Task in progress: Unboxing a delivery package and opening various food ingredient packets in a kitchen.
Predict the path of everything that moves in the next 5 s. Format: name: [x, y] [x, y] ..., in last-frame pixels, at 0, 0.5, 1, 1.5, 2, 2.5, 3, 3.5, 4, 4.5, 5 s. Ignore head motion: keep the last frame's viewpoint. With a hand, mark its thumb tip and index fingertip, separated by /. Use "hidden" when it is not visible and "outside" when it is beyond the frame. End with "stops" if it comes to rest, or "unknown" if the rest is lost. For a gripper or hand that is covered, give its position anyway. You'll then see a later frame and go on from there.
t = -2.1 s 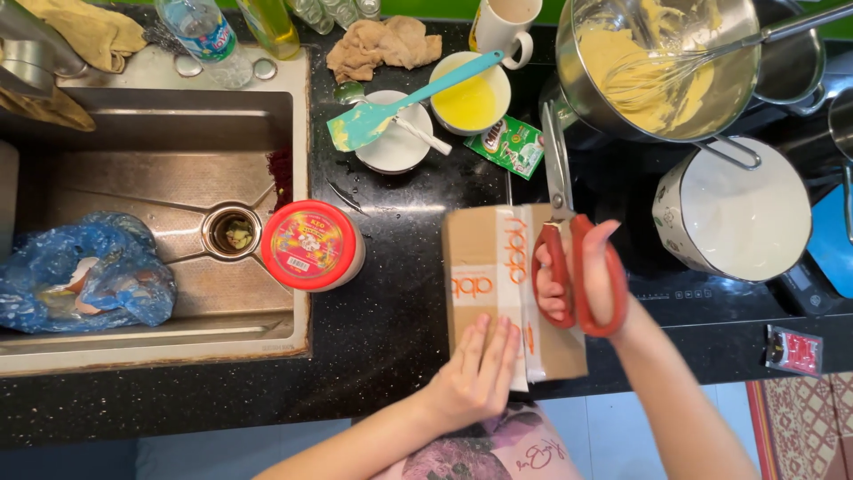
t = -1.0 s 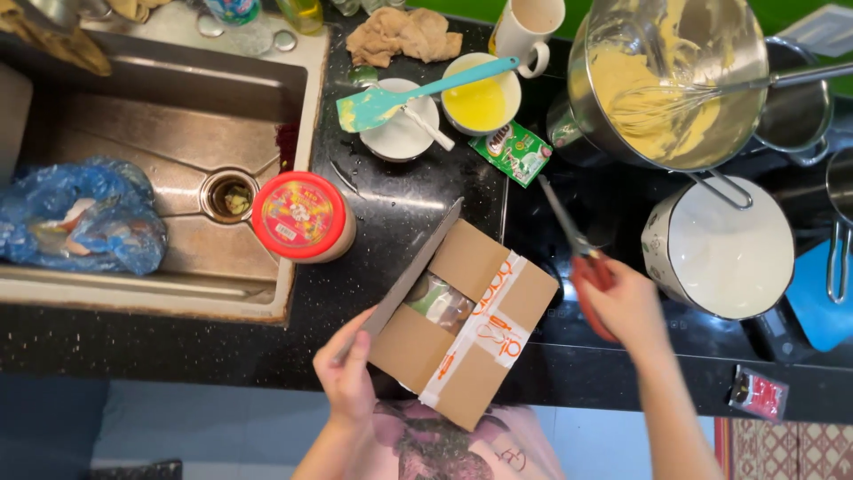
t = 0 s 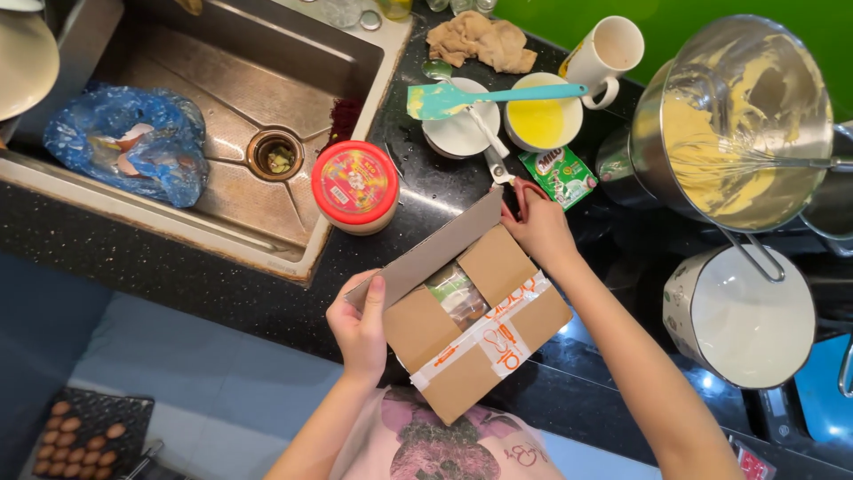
brown cardboard box: [469, 312] [466, 301] [492, 299] [471, 295] [477, 298] [474, 305] [475, 331] [469, 330] [505, 337] stops
wrapped clear plastic containers: [467, 307] [467, 307] [467, 307] [467, 307] [467, 307] [468, 310] [504, 252] [530, 244] [545, 238] [524, 284] [530, 263]
left hand: [378, 281]/[384, 275] [403, 256]/[395, 253] [411, 272]/[386, 284] [456, 360]/[447, 345] [438, 378]/[441, 357] [436, 383]/[442, 364] [433, 376]/[438, 358] [435, 357]/[441, 331] [521, 375]/[466, 240] [487, 335]/[451, 239] [503, 344]/[526, 374]
right hand: [500, 219]/[522, 211] [517, 314]/[507, 273] [545, 386]/[544, 370] [529, 328]/[512, 303] [523, 343]/[514, 322] [514, 312]/[495, 298] [564, 231]/[560, 234] [584, 221]/[573, 224] [595, 274]/[620, 251] [551, 348]/[581, 337] [633, 406]/[563, 266]

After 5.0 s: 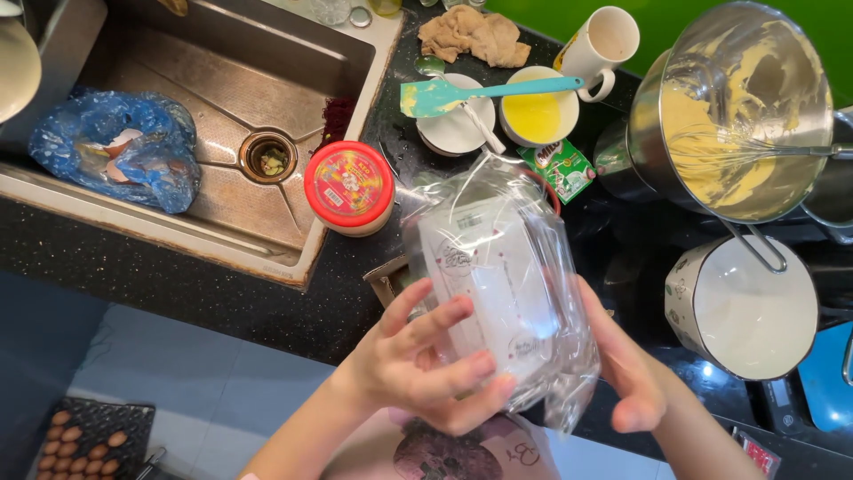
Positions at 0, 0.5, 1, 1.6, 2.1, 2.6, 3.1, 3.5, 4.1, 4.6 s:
wrapped clear plastic containers: [504, 287] [530, 287] [546, 283] [528, 267] [512, 259] [506, 278] [486, 297] [282, 288] [124, 293] [133, 285]
green-labelled ladyfinger biscuit packet: [445, 278] [445, 278] [445, 278] [445, 278] [445, 278] [445, 278] [445, 278] [445, 278] [445, 278] [441, 306]
left hand: [489, 357]/[511, 391] [447, 279]/[457, 280] [447, 280]/[476, 272] [452, 343]/[470, 321] [450, 328]/[454, 294] [461, 348]/[380, 214] [441, 354]/[411, 247] [217, 337]/[205, 230] [104, 323]/[59, 323] [111, 341]/[31, 344]
right hand: [622, 422]/[550, 274] [560, 387]/[525, 305] [572, 372]/[529, 263] [635, 279]/[572, 233] [594, 304]/[540, 215] [579, 328]/[523, 225] [534, 342]/[562, 284] [530, 351]/[574, 253] [517, 309]/[499, 285] [479, 292]/[440, 257]

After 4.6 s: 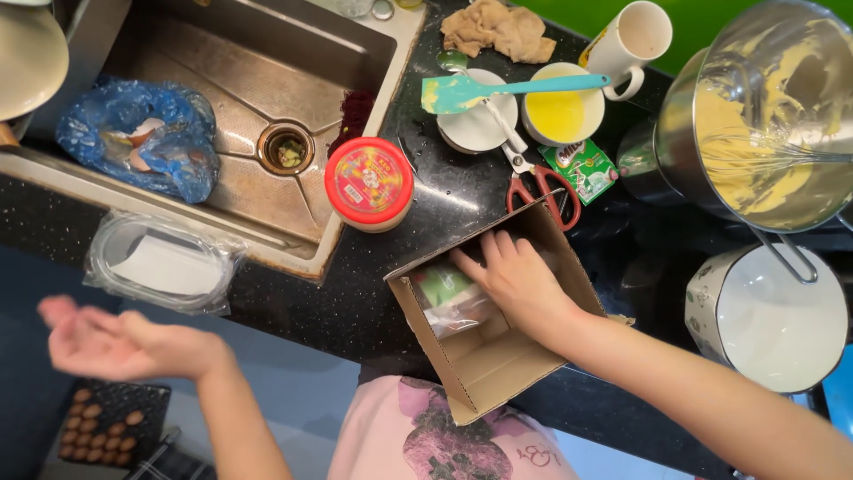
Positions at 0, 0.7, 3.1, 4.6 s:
brown cardboard box: [493, 315] [464, 329] [190, 325] [190, 325]
green-labelled ladyfinger biscuit packet: [460, 293] [566, 262] [486, 280] [506, 291]
left hand: [133, 321]/[56, 323] [411, 321]/[389, 252] [377, 293]/[354, 244] [491, 336]/[490, 295]
right hand: [498, 279]/[459, 244] [609, 312]/[578, 245] [519, 325]/[505, 270] [557, 324]/[550, 256]

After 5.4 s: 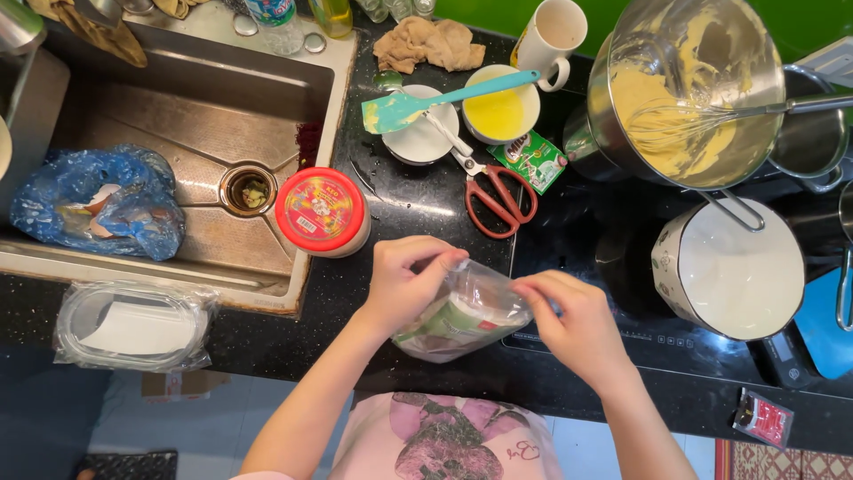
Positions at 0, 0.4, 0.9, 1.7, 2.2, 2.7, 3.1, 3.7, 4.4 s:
green-labelled ladyfinger biscuit packet: [460, 313] [471, 295] [472, 293] [472, 292] [472, 293] [471, 294] [473, 298] [468, 305] [465, 307]
left hand: [459, 256]/[462, 256] [431, 242]/[437, 248] [404, 241]/[436, 247] [394, 239]/[432, 244] [393, 239]/[431, 245] [393, 239]/[430, 246] [394, 237]/[432, 246] [395, 240]/[430, 252] [398, 252]/[430, 251]
right hand: [523, 292]/[517, 284] [533, 276]/[526, 260] [548, 255]/[542, 245] [546, 255]/[540, 244] [545, 256]/[539, 246] [544, 257]/[538, 246] [529, 218]/[524, 209] [482, 225]/[499, 197] [491, 219]/[504, 183]

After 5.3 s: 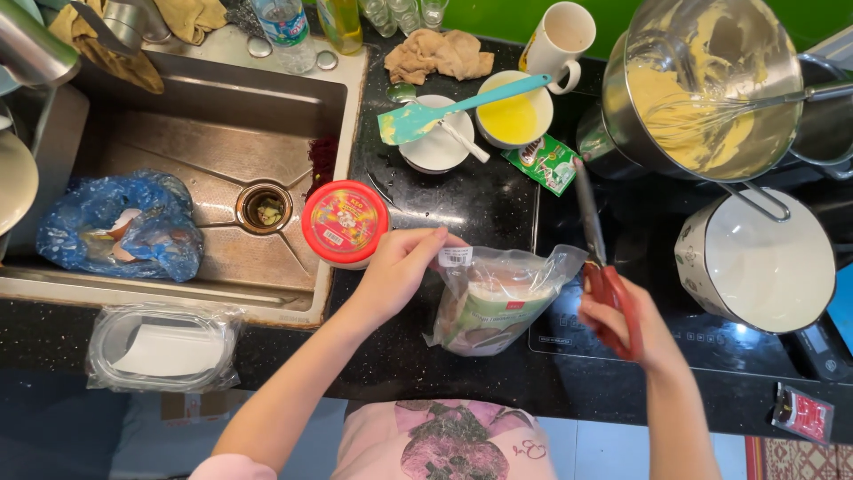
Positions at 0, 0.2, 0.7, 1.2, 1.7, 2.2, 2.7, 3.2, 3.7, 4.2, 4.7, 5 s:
red-handled scissors: [598, 267] [603, 265] [584, 263] [663, 303] [623, 275] [603, 261] [594, 256] [598, 254] [594, 258] [602, 260] [622, 290] [557, 248]
green-labelled ladyfinger biscuit packet: [497, 300] [498, 299] [487, 305] [485, 304] [489, 309] [484, 305] [485, 302] [485, 302] [486, 301] [488, 302] [471, 286] [469, 282]
left hand: [442, 233]/[465, 250] [452, 223]/[466, 248] [543, 251]/[536, 246] [556, 254]/[547, 243] [557, 260]/[552, 256] [552, 253]/[549, 250] [559, 258]/[556, 253] [560, 258]/[554, 253] [561, 257]/[557, 253] [560, 260]/[557, 257] [515, 224]/[515, 221] [509, 216]/[513, 209]
right hand: [584, 302]/[586, 291] [574, 295]/[571, 274] [550, 295]/[552, 269] [644, 366]/[654, 298] [616, 346]/[626, 252] [604, 333]/[601, 238] [600, 330]/[597, 234] [607, 341]/[602, 226] [604, 341]/[594, 235] [613, 346]/[608, 233] [633, 340]/[621, 308] [543, 273]/[568, 271]

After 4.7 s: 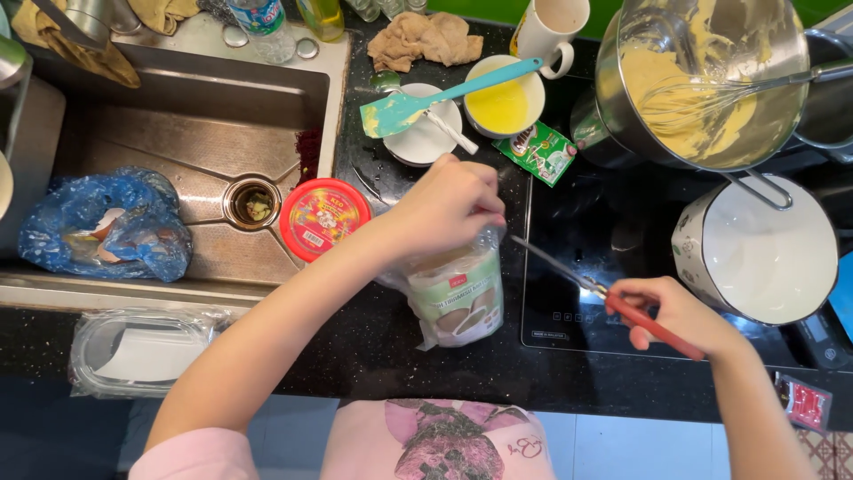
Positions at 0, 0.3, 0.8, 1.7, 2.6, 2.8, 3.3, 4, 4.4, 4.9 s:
red-handled scissors: [606, 293] [541, 250] [500, 202] [489, 184] stops
green-labelled ladyfinger biscuit packet: [453, 291] [451, 287] [455, 288] [454, 291] [474, 272] [493, 261] [489, 268] [494, 257] [511, 260] [520, 260]
left hand: [497, 227]/[497, 223] [491, 219]/[495, 212] [484, 218]/[490, 211] [477, 243]/[492, 237] [452, 330]/[453, 316] [443, 366]/[441, 349] [410, 409]/[418, 399] [436, 314]/[423, 265] [489, 284]/[503, 262] [532, 305]/[537, 261]
right hand: [621, 341]/[609, 308] [530, 274]/[556, 271] [483, 232]/[504, 222] [493, 232]/[480, 231] [511, 212]/[503, 217] [544, 201]/[532, 210] [544, 192]/[532, 198] [570, 200]/[552, 208] [581, 223]/[559, 228] [569, 246]/[547, 227]

